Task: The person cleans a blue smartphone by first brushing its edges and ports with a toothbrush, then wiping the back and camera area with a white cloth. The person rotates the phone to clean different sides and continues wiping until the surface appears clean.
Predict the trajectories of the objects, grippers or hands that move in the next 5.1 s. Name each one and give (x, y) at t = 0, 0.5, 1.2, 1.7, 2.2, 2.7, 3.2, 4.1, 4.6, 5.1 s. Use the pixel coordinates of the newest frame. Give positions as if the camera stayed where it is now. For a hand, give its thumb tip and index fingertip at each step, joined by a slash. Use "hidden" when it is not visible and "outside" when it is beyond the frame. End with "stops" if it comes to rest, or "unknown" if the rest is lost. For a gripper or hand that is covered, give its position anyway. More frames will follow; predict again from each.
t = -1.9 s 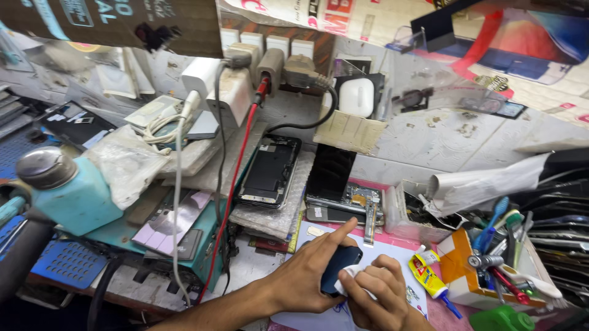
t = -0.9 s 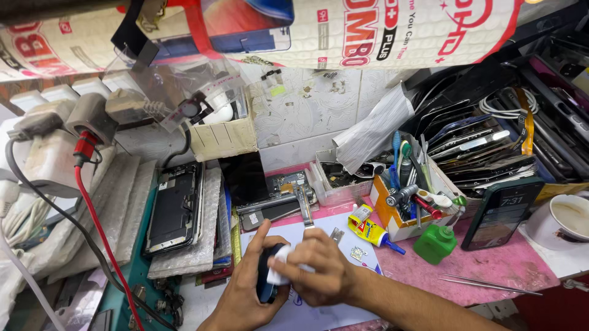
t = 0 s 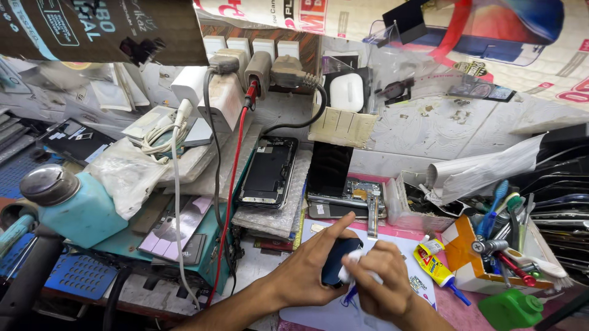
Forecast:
blue smartphone: (338, 260) (351, 255) (321, 287) (318, 285) (319, 280) (321, 277) (323, 274) (322, 277) stops
white cloth: (352, 266) (383, 239) (358, 245) (342, 256) (324, 282) (328, 272) (317, 294) (322, 289) (330, 281) (329, 291)
left hand: (350, 290)/(351, 215) (349, 285)/(358, 210) (345, 242)/(350, 243) (341, 231)/(352, 242) (343, 229)/(350, 227) (341, 229)/(342, 224) (340, 231)/(347, 239) stops
right hand: (358, 272)/(347, 260) (378, 250)/(376, 234) (363, 254)/(359, 246) (346, 271)/(335, 257) (334, 294)/(322, 280) (339, 289)/(324, 272) (330, 308)/(312, 294) (329, 313)/(316, 296) (328, 300)/(327, 292) (330, 309)/(323, 299)

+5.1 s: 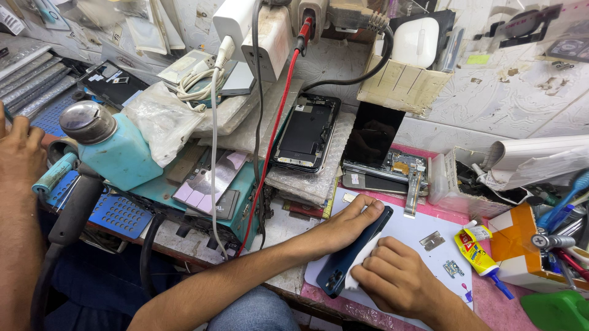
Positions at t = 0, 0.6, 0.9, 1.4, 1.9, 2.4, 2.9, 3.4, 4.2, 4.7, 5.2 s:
blue smartphone: (353, 250) (353, 251) (353, 249) (352, 251) (352, 247) (351, 248) (351, 247) (353, 246) (349, 245) (365, 241) (363, 233)
white cloth: (362, 261) (364, 256) (360, 265) (394, 222) (366, 244) (362, 250) (358, 256) (350, 269) (383, 215) (400, 207) (376, 258)
left hand: (377, 204)/(379, 214) (377, 204)/(380, 215) (378, 205)/(379, 215) (381, 203)/(383, 214) (372, 198)/(380, 208) (376, 200)/(378, 216) (375, 200)/(378, 214) (376, 200)/(378, 215) (369, 199)/(373, 213) (378, 208)/(387, 204) (372, 200)/(382, 201)
right hand: (361, 278)/(356, 268) (362, 273)/(357, 264) (366, 276)/(362, 265) (408, 222)/(390, 222) (364, 262)/(361, 254) (360, 277)/(357, 264) (359, 280)/(355, 268) (356, 296)/(347, 279) (377, 237)/(375, 223) (395, 223)/(393, 208) (351, 290)/(359, 273)

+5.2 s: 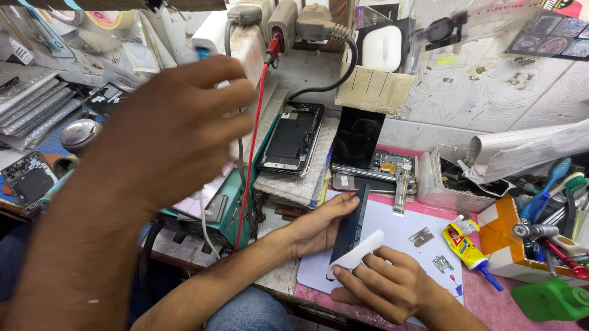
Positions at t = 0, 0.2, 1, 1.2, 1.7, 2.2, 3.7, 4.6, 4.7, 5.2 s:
blue smartphone: (350, 232) (353, 229) (383, 210) (386, 205) (393, 218) (370, 205) (371, 204) (370, 206) (378, 216) (372, 215)
white cloth: (357, 253) (367, 245) (409, 210) (420, 209) (437, 183) (413, 182) (393, 181) (397, 179) (386, 188) (411, 175)
left hand: (355, 198)/(367, 200) (355, 201)/(367, 201) (362, 205)/(361, 222) (362, 206)/(362, 224) (366, 245)/(380, 235) (328, 174)/(381, 190) (343, 190)/(370, 183) (344, 194)/(373, 183) (353, 195)/(382, 202) (347, 192)/(382, 195)
right hand: (336, 285)/(340, 268) (341, 274)/(353, 255) (385, 234)/(412, 208) (404, 225)/(424, 205) (448, 186)/(439, 180) (421, 192)/(418, 176) (359, 256)/(373, 191) (358, 255)/(380, 188) (352, 260)/(372, 191) (370, 242)/(389, 185)

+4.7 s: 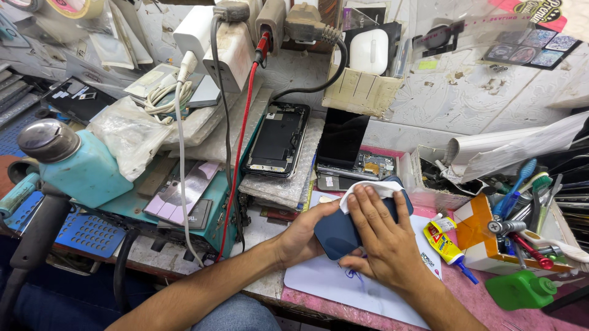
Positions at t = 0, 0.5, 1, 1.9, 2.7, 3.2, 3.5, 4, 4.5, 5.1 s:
blue smartphone: (361, 218) (355, 218) (355, 216) (357, 220) (356, 220) (350, 209) (354, 219) stops
white cloth: (368, 191) (393, 178) (399, 177) (395, 187) (379, 181) (376, 182) (384, 182) (385, 185) (374, 195) (379, 203)
left hand: (336, 198)/(364, 204) (330, 195)/(364, 198) (330, 194)/(365, 204) (330, 197)/(365, 207) (332, 198)/(365, 200) (324, 195)/(357, 184) (329, 197)/(359, 195) (326, 196)/(356, 188) (326, 196)/(356, 188) (330, 197)/(360, 194)
right hand: (337, 263)/(355, 194) (354, 245)/(371, 187) (364, 236)/(375, 190) (371, 225)/(383, 187) (360, 223)/(386, 177) (358, 230)/(381, 180) (353, 235)/(373, 183) (357, 236)/(374, 186) (361, 231)/(368, 193) (371, 226)/(374, 202)

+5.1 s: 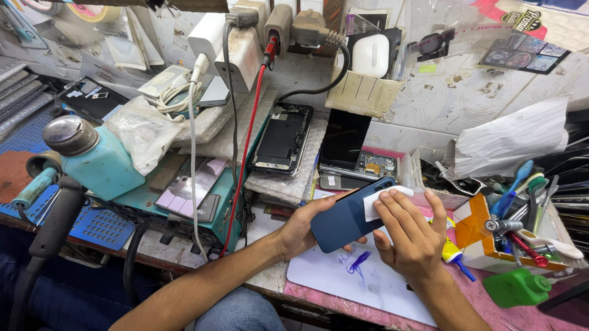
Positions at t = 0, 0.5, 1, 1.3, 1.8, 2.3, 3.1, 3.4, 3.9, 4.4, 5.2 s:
blue smartphone: (355, 214) (355, 213) (350, 207) (354, 213) (351, 208) (356, 213) (350, 212) (349, 216) (347, 219) (349, 223) (353, 230)
white cloth: (381, 201) (379, 198) (378, 196) (376, 193) (377, 190) (381, 185) (384, 191) (385, 191) (396, 212) (377, 217) (387, 208)
left hand: (334, 196)/(363, 194) (332, 196)/(362, 195) (326, 194)/(356, 186) (331, 196)/(361, 192) (327, 195)/(358, 187) (343, 221)/(359, 191) (325, 210)/(359, 188) (327, 207)/(363, 192) (314, 199)/(358, 195) (321, 203)/(359, 200) (328, 209)/(371, 208)
right hand: (374, 224)/(377, 201) (363, 232)/(381, 195) (362, 234)/(377, 195) (365, 231)/(380, 192) (367, 226)/(381, 188) (359, 232)/(389, 181) (357, 246)/(378, 189) (368, 246)/(379, 193) (394, 233)/(392, 217) (371, 255)/(370, 216) (394, 225)/(392, 202)

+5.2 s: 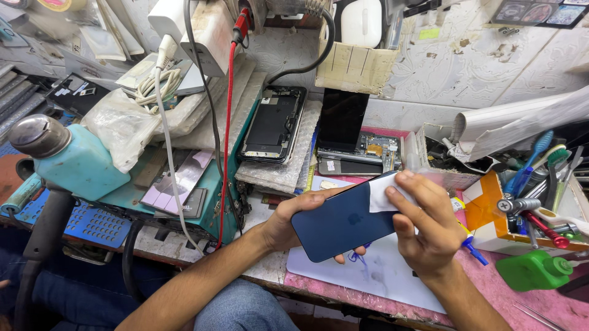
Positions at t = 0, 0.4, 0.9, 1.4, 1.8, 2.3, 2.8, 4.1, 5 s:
blue smartphone: (351, 219) (357, 220) (358, 224) (356, 223) (353, 221) (325, 246) (331, 246) (326, 251) (329, 252)
white cloth: (387, 193) (433, 172) (446, 161) (440, 161) (412, 188) (369, 214) (387, 201) (337, 209) (334, 207)
left hand: (320, 198)/(371, 193) (316, 202)/(370, 194) (312, 203)/(370, 200) (310, 202)/(369, 198) (316, 203)/(364, 194) (331, 194)/(372, 216) (333, 190)/(372, 189) (339, 196)/(365, 219) (336, 199)/(365, 224)
right hand: (394, 212)/(392, 187) (442, 166)/(445, 158) (441, 171)/(453, 149) (437, 181)/(446, 150) (416, 187)/(416, 177) (389, 209)/(374, 200) (398, 202)/(392, 192) (355, 220)/(344, 206) (343, 220)/(341, 209)

